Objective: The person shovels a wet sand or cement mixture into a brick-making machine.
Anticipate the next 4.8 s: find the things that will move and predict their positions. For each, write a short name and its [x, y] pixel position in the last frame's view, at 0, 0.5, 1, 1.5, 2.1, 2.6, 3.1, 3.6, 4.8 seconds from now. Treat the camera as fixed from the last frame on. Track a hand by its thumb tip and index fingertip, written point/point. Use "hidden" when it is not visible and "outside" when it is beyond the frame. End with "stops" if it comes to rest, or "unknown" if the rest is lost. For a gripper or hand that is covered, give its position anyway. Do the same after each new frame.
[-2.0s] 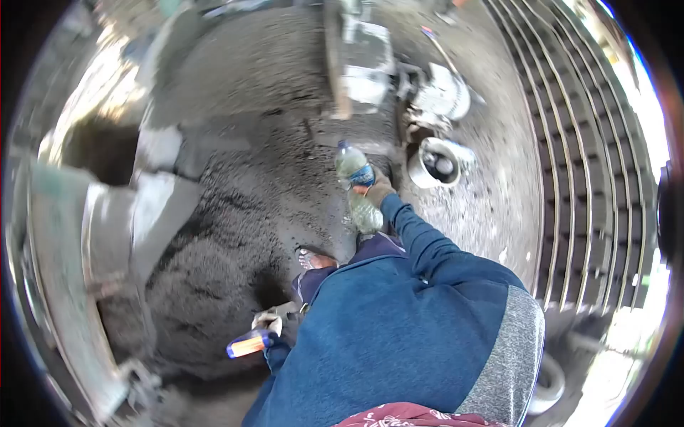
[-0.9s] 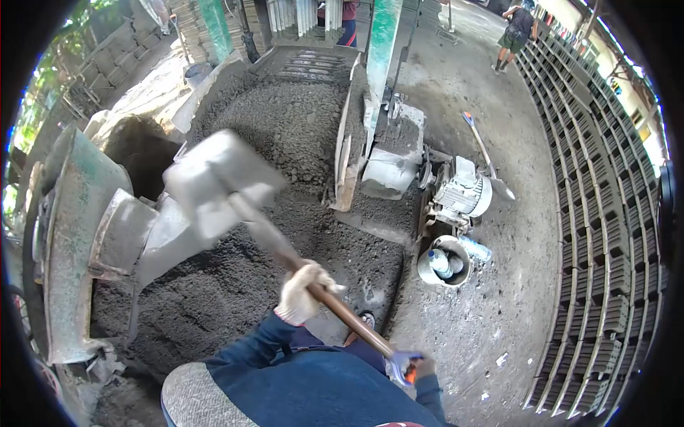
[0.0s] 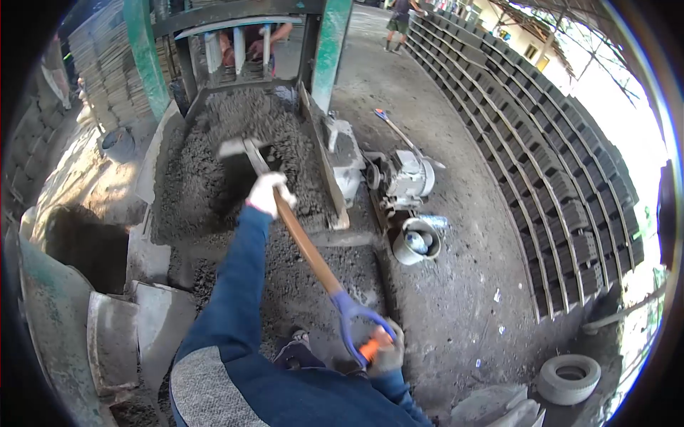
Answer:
shovel with wooden shaft and blue-orange handle: [282, 205] [309, 289] [344, 340] [318, 276] [330, 242] [353, 333] [253, 198] [324, 269] [255, 257]
left hand: [282, 176]/[279, 184] [330, 297]/[331, 304] [374, 359]/[368, 366] [330, 265]/[330, 268] [326, 204]/[334, 223] [327, 279]/[397, 282] [247, 166]/[263, 173] [347, 295]/[350, 295] [275, 258]/[276, 262]
right hand: [380, 332]/[387, 323] [403, 402]/[398, 398] outside [386, 407]/[383, 410] [484, 377]/[486, 366] unknown

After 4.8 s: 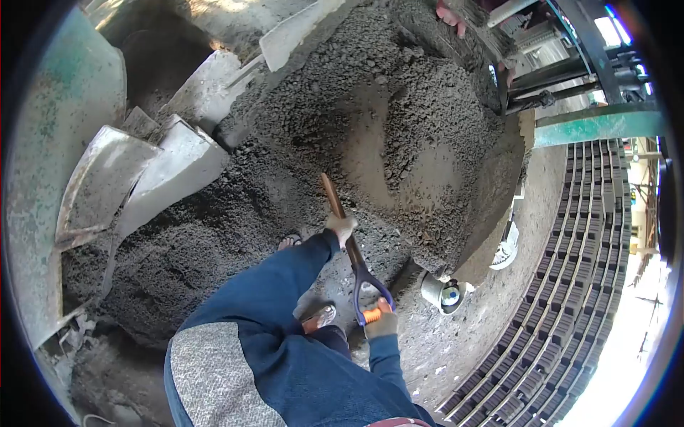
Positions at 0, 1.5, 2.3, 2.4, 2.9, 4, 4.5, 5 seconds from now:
shovel with wooden shaft and blue-orange handle: [335, 205] [303, 227] [333, 344] [332, 353] [371, 291] [340, 330] [354, 292] [351, 239]
left hand: [350, 220]/[347, 222] [331, 240]/[332, 242] [363, 363]/[360, 367] [350, 353]/[348, 358] [365, 301]/[361, 303] [330, 362]/[328, 363] [348, 308]/[342, 313] [336, 264]/[326, 263]
right hand: [371, 308]/[375, 302] [383, 305]/[384, 303] [382, 394]/[381, 394] [378, 411]/[379, 411] [350, 352]/[349, 351] [312, 410]/[313, 404] [333, 346]/[333, 343] [331, 285]/[329, 283]

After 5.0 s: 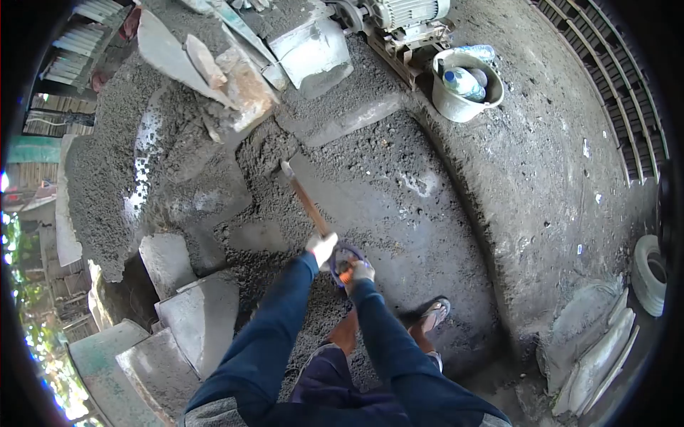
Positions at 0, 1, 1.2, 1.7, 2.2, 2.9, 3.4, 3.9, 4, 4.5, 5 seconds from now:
shovel with wooden shaft and blue-orange handle: [306, 201] [402, 327] [415, 353] [405, 354] [318, 287] [303, 214] [361, 295] [410, 347] [391, 344] [353, 391] [355, 422]
left hand: [332, 231]/[332, 240] [426, 335]/[427, 337] [450, 365]/[450, 368] [450, 377]/[448, 378] [344, 314]/[347, 324] [324, 262]/[320, 267] [376, 295]/[374, 298] [447, 363]/[446, 364] [439, 379]/[438, 383] [327, 369]/[338, 373] [337, 400]/[345, 399]
right hand: [349, 253]/[349, 252] [473, 397]/[471, 397] [491, 401]/[487, 399] [496, 412]/[497, 411] [360, 363]/[361, 358] [353, 266]/[357, 266] [419, 380]/[422, 378] [499, 398]/[497, 399] [501, 381]/[501, 381] [495, 353]/[496, 339] [377, 383]/[377, 366]

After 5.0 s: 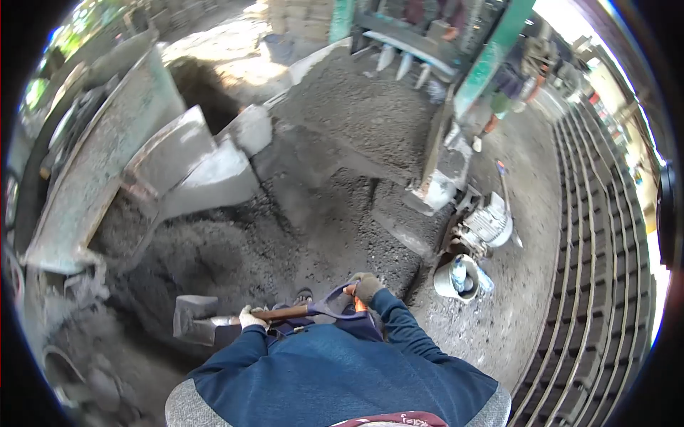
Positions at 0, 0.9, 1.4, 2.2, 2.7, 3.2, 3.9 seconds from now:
shovel with wooden shaft and blue-orange handle: [262, 316] [275, 335] [238, 363] [205, 339] [241, 301] [235, 143] [253, 362]
left hand: [247, 302]/[253, 307] outside/[253, 416] outside [249, 412]/[257, 404] [238, 404]/[251, 402] [177, 261]/[162, 257] outside
right hand: [345, 291]/[349, 287] [280, 292]/[283, 289] [228, 344]/[230, 344] [200, 334]/[205, 333] [233, 285]/[237, 285] [267, 110]/[269, 115] [244, 362]/[247, 362]

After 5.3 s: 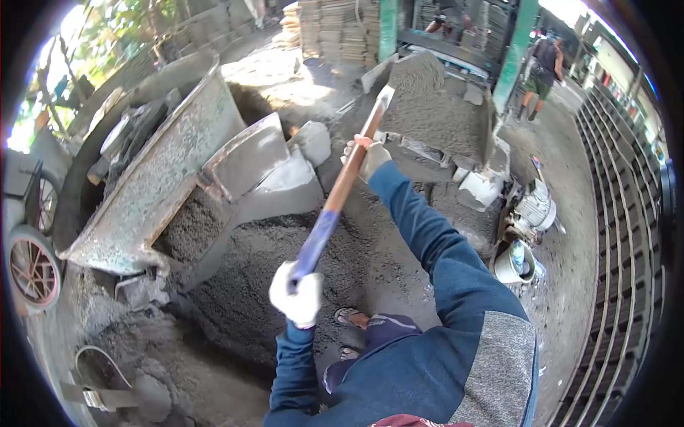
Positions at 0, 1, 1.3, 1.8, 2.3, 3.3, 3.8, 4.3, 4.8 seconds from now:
shovel with wooden shaft and blue-orange handle: [360, 149] [467, 180] [455, 185] [454, 127] [456, 166] [466, 244] [461, 191] [486, 118] [519, 142]
left hand: [310, 278]/[304, 275] [492, 181]/[490, 187] [479, 177]/[477, 178] [462, 122]/[462, 123] [471, 145]/[467, 150] [495, 225]/[495, 226] [481, 169]/[481, 172] [487, 111]/[487, 117] [512, 136]/[533, 153]
right hand: [357, 142]/[355, 145] [489, 331]/[492, 325] [506, 334]/[502, 338] [488, 241]/[493, 239] [467, 318]/[464, 317] [470, 403]/[467, 402] [465, 348]/[462, 347] [548, 248]/[545, 255] unknown

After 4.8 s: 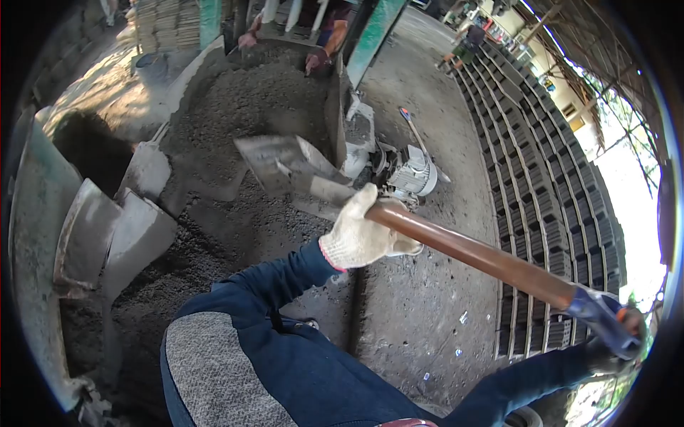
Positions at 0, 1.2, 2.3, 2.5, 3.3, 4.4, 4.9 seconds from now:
shovel with wooden shaft and blue-orange handle: [379, 211] [264, 268] [284, 419] outside outside [145, 329] [148, 354]
left hand: [369, 181]/[406, 210] [255, 249]/[260, 255] outside outside outside outside/[177, 425] outside
right hand: [627, 329]/[636, 315] [392, 278]/[394, 275] [250, 357]/[250, 354] [219, 394]/[221, 391] outside [141, 271]/[146, 274] [130, 321]/[137, 323]

